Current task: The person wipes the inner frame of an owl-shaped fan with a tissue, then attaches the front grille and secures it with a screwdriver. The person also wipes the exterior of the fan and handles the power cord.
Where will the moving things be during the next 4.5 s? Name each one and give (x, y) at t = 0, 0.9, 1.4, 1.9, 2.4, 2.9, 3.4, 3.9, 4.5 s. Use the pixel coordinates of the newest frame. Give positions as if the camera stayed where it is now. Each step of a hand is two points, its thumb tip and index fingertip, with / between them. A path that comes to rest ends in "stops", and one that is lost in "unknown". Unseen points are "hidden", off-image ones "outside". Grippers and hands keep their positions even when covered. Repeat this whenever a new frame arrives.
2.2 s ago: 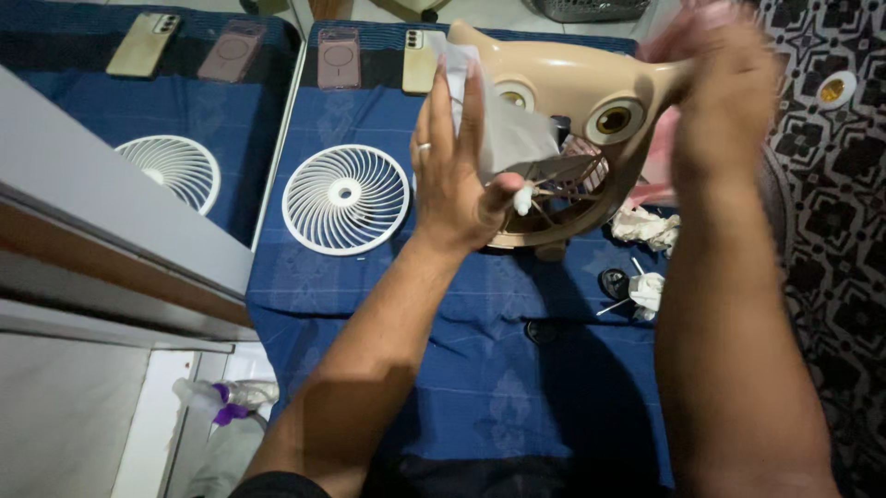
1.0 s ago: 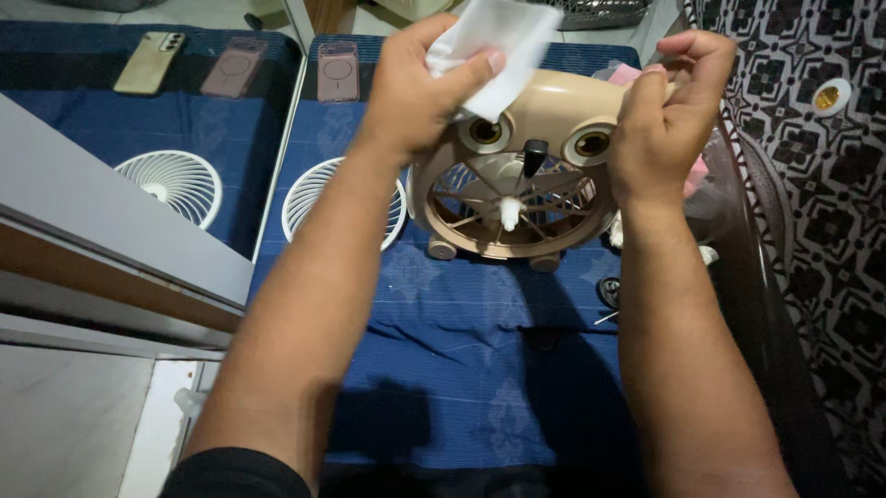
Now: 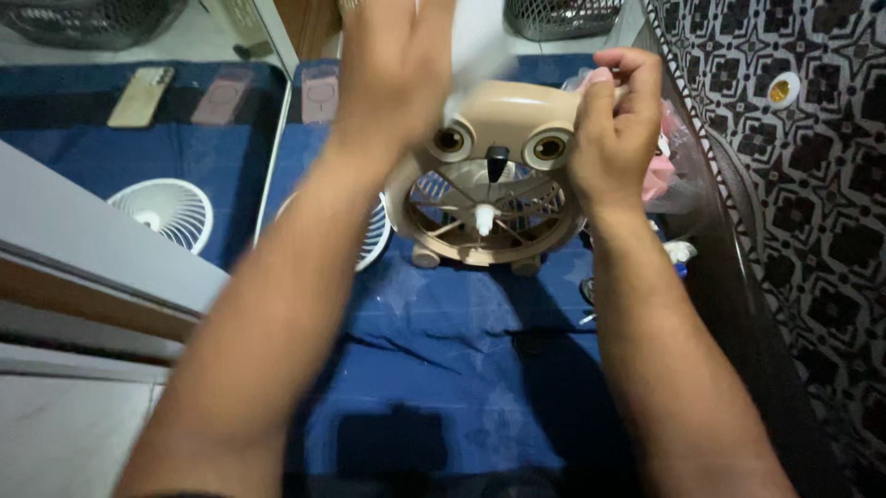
beige owl-shaped fan: (487, 169) (498, 157) (498, 157) (498, 157) (503, 160) (490, 164) (504, 164) stops
white tissue sheet: (535, 166) (536, 272) (470, 221) (766, 127) (494, 229) (495, 122) (791, 68) (628, 151) (583, 240)
right hand: (602, 77)/(603, 66) (513, 286)/(518, 244) (453, 296)/(452, 242) (554, 170)/(578, 141) (537, 250)/(530, 242) (488, 214)/(473, 175) (698, 105)/(738, 41) (600, 169)/(608, 136) (534, 235)/(561, 223)

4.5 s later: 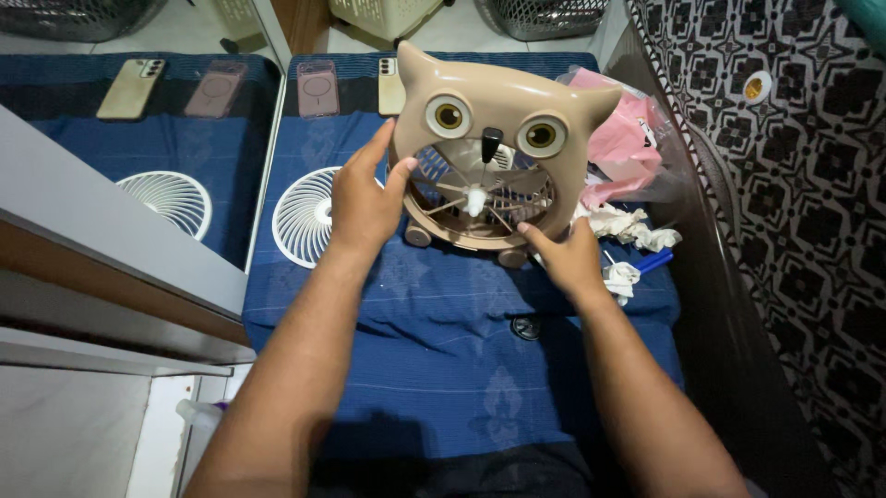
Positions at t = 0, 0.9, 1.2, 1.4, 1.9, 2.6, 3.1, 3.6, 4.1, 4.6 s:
beige owl-shaped fan: (490, 158) (465, 141) (466, 153) (464, 154) (465, 148) (463, 141) (463, 144) (465, 153) stops
white tissue sheet: (570, 228) (500, 294) (548, 307) (651, 287) (627, 271) (576, 205) (648, 213) (569, 238) (579, 189) (579, 189)
twisted tissue scrap: (660, 239) (660, 239) (660, 239) (660, 239) (660, 239) (660, 239) (660, 239) (660, 239) (692, 249) hidden
left hand: (410, 162)/(385, 113) (497, 193)/(445, 157) (472, 193)/(422, 156) (455, 193)/(387, 141) (441, 182)/(374, 106) (435, 171)/(369, 84) (425, 164)/(360, 73) (422, 195)/(362, 141) (553, 266)/(568, 256) (569, 246)/(573, 243)
right hand: (524, 225)/(549, 213) (509, 294)/(506, 277) (587, 315)/(582, 295) (682, 312)/(679, 284) (640, 314)/(623, 277) (588, 213)/(584, 191) (690, 201)/(659, 200) (628, 226)/(627, 213) (698, 253)/(696, 246) (583, 237)/(584, 224)

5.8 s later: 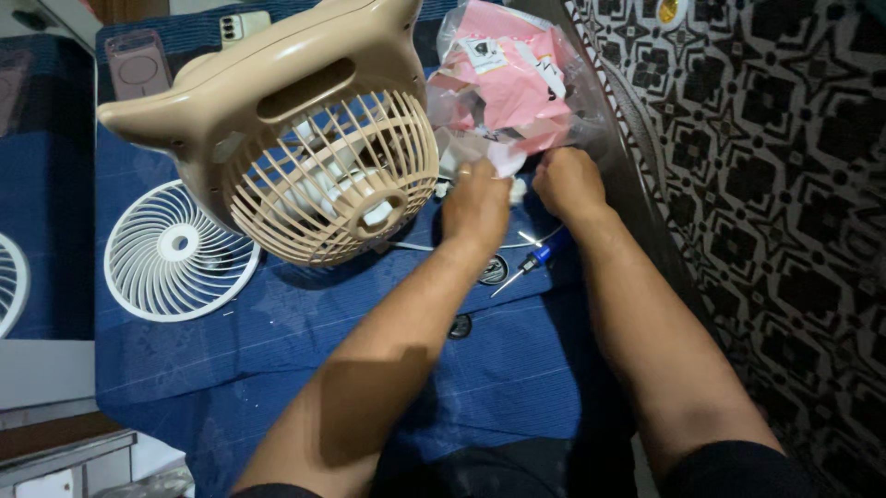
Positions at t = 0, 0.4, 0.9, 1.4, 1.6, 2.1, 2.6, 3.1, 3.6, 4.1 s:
blue-handled screwdriver: (537, 259) (537, 259) (537, 259) (520, 294) (528, 284) (538, 310) (467, 316) (401, 355) (382, 354) (407, 346)
left hand: (511, 191)/(504, 180) (480, 216)/(491, 184) (317, 401)/(302, 375) (266, 384)/(251, 365) (305, 391)/(293, 373) (327, 403)/(320, 385) (326, 403)/(323, 395) (326, 400)/(321, 383) (247, 344)/(247, 321) (350, 307)/(345, 289)
right hand: (540, 172)/(543, 171) (529, 190)/(527, 188) (384, 281)/(384, 270) (489, 304)/(477, 287) (517, 296)/(503, 282) (501, 292)/(495, 287) (489, 300)/(485, 289) (421, 347)/(418, 320) (406, 341)/(409, 309) (427, 339)/(427, 311)

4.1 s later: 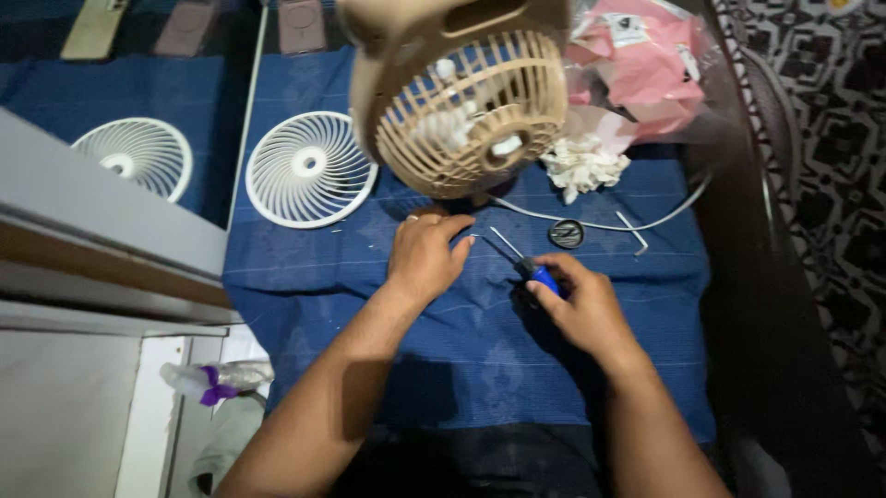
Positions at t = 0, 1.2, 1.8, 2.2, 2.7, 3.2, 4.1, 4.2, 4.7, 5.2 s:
beige owl-shaped fan: (461, 90) (461, 90) (461, 90) (461, 90) (459, 87) (461, 71) (482, 120) (485, 141) (466, 188) (458, 180)
blue-handled screwdriver: (534, 273) (489, 295) (490, 294) (491, 297) (548, 269) (585, 230) (700, 252) (705, 256) (657, 253) (662, 262)
tiny silver screw: hidden (451, 238) (454, 239) (451, 239) (544, 200) (605, 192) (752, 172) (752, 177) (666, 172) (651, 162)
left hand: (469, 240)/(468, 223) (441, 243)/(452, 239) (443, 244)/(456, 242) (448, 253)/(464, 244) (382, 145)/(306, 56) (393, 94)/(383, 62) (374, 107)/(403, 115) (374, 129)/(409, 137) (375, 177)/(403, 175) (368, 182)/(366, 169)
right hand: (533, 288)/(537, 262) (486, 313)/(495, 283) (486, 312)/(495, 282) (486, 315)/(492, 284) (538, 280)/(550, 256) (577, 237)/(583, 219) (691, 264)/(700, 242) (693, 272)/(701, 248) (649, 271)/(655, 243) (649, 274)/(665, 249)

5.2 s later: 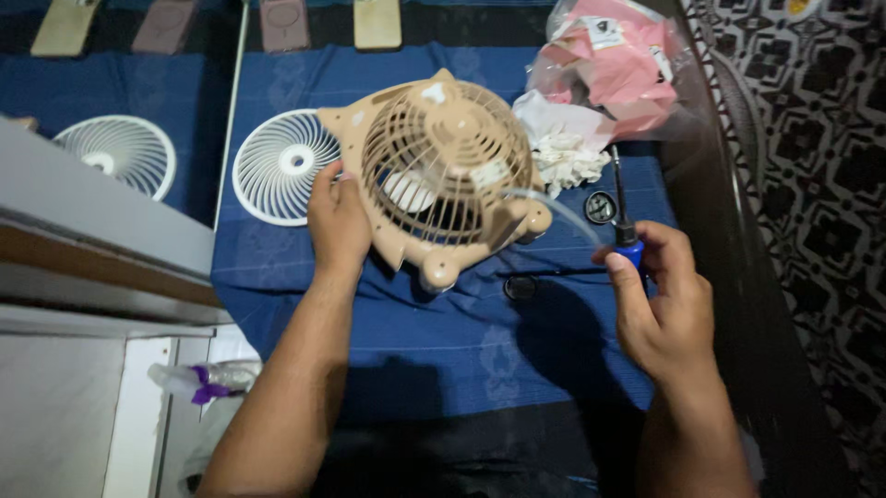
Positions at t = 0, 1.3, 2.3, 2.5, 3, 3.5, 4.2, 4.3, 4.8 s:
blue-handled screwdriver: (627, 246) (514, 317) (603, 282) (628, 265) (556, 232) (527, 226) (480, 235) (467, 238) (446, 249)
tiny silver screw: (615, 152) hidden (488, 231) (479, 236) (451, 250) (432, 254) hidden hidden hidden
left hand: (346, 175)/(344, 162) (477, 331)/(476, 294) (488, 314)/(471, 293) (463, 290)/(408, 254) (469, 279)/(430, 227) (460, 279)/(437, 235) (459, 287)/(439, 240) stops
right hand: (615, 256)/(628, 233) (517, 339)/(516, 306) (624, 307)/(646, 287) (643, 271)/(682, 252) (559, 233)/(598, 193) (523, 233)/(550, 190) (464, 250)/(470, 193) (451, 254)/(448, 202) (436, 253)/(425, 224)

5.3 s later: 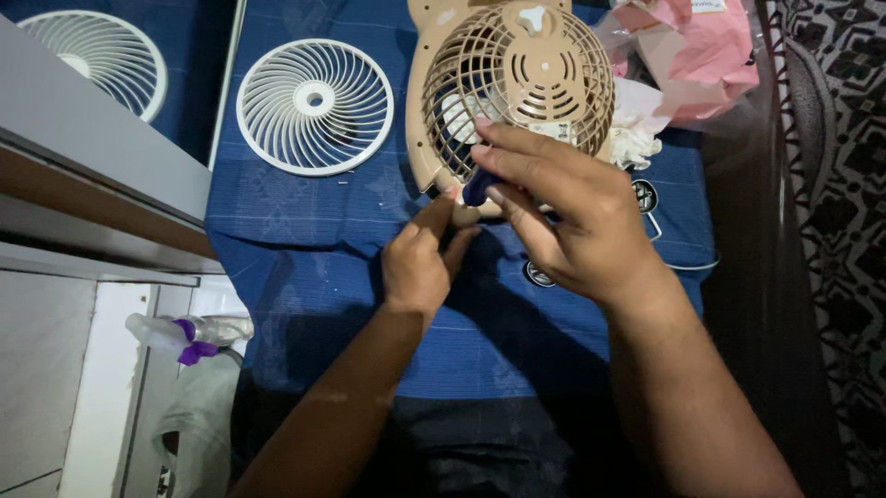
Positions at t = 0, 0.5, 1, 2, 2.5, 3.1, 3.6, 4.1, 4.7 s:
beige owl-shaped fan: (509, 100) (510, 90) (514, 92) (519, 108) (527, 113) (527, 108) (529, 102) stops
blue-handled screwdriver: (480, 185) (500, 176) (512, 195) (641, 157) stops
round black wheel cap: (539, 273) (539, 273) (539, 273) (539, 273) (532, 272) (484, 244) (476, 233) hidden hidden
left hand: (476, 227)/(455, 189) (475, 205)/(461, 195) (466, 212)/(460, 204) (478, 225)/(444, 203) (484, 231)/(450, 209) (482, 234)/(460, 196) (465, 229)/(458, 189) (472, 227)/(466, 188) (463, 224)/(465, 189)
right hand: (492, 193)/(483, 160) (478, 188)/(510, 152) (508, 192)/(476, 164) (584, 236)/(582, 237) (529, 282)/(541, 271) (477, 250)/(481, 235) (469, 229)/(472, 239) (466, 239)/(462, 261) (467, 230)/(470, 252)

